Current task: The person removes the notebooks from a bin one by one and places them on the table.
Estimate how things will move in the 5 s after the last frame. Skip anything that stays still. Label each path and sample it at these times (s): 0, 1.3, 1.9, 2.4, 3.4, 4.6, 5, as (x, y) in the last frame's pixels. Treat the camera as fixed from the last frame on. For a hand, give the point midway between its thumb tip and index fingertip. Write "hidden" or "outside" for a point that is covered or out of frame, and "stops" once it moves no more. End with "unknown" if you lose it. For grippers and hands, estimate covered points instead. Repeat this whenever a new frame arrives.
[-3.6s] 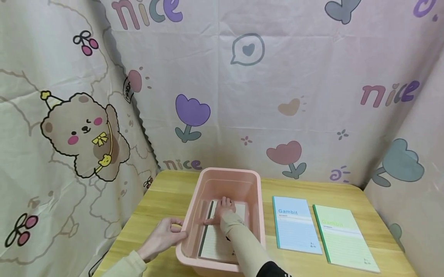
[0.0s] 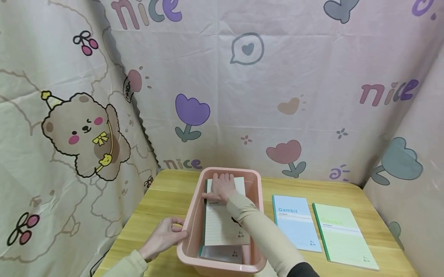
beige notebook with dark spine: (226, 212) (261, 186) (302, 212) (307, 236) (301, 248) stops
right hand: (204, 190) (238, 162) (278, 185) (282, 208) (277, 226) (275, 230) (277, 222)

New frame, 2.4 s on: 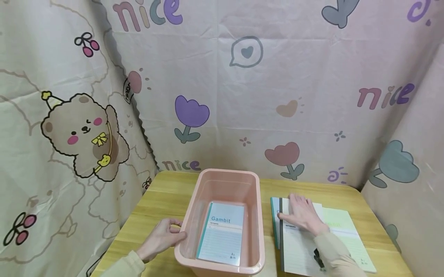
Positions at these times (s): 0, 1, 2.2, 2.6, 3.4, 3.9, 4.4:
beige notebook with dark spine: (305, 238) (299, 250) stops
right hand: (280, 210) (275, 228) (273, 232) (276, 224) (267, 203) (250, 196) (231, 198)

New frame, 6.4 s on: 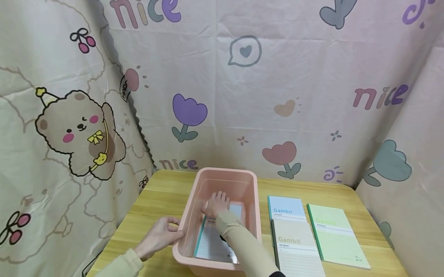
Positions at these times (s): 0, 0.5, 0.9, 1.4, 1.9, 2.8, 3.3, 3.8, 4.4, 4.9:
light blue notebook with teal spine: (219, 232) (219, 232) (219, 231) (219, 231) (219, 231) (218, 231) (220, 228) (224, 221) (227, 212) (228, 202)
right hand: (203, 203) (202, 213) (202, 214) (203, 216) (205, 217) (204, 213) (205, 207) (207, 203) (207, 192) (207, 182)

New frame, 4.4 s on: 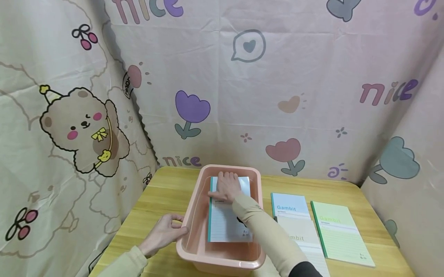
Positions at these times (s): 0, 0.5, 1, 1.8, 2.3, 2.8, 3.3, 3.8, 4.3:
light blue notebook with teal spine: (230, 209) (231, 200) (234, 188) (295, 205) (333, 229) (353, 250) (353, 258) (350, 260) (350, 261)
right hand: (210, 189) (211, 179) (212, 165) (271, 181) (303, 204) (323, 227) (326, 235) (322, 237) (321, 237)

